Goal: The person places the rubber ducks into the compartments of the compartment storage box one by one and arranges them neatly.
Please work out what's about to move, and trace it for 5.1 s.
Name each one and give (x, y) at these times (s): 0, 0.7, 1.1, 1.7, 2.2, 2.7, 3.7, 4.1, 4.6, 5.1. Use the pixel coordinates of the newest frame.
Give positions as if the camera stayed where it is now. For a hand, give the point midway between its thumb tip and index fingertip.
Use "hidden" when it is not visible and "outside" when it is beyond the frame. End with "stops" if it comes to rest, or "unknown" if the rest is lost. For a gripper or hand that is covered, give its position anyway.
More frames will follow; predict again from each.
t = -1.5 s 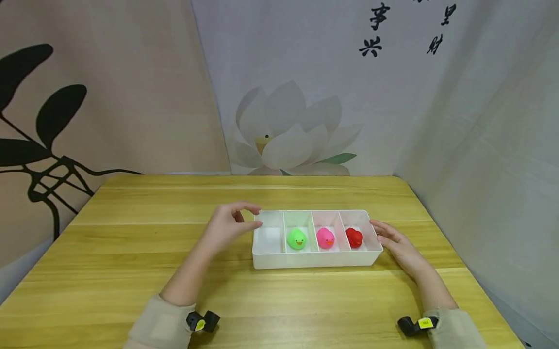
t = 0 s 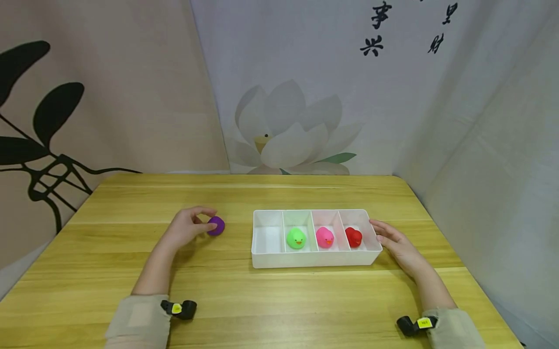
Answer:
purple rubber duck: (216, 226) (217, 226) (216, 224) (222, 215) (232, 214) (244, 216) (266, 230) (269, 234) stops
left hand: (211, 219) (210, 223) (212, 221) (217, 214) (226, 211) (238, 214) (261, 229) (266, 232) stops

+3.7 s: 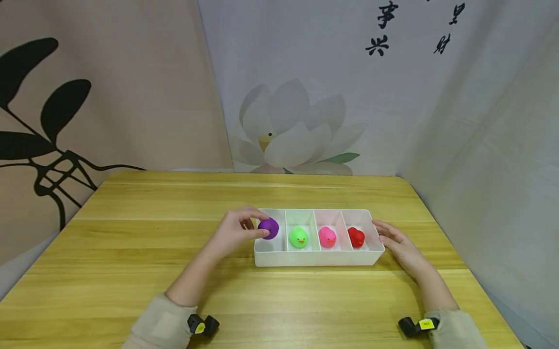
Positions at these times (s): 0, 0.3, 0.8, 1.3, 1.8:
left hand: (264, 227) (268, 231) (269, 233) (269, 234) (268, 238)

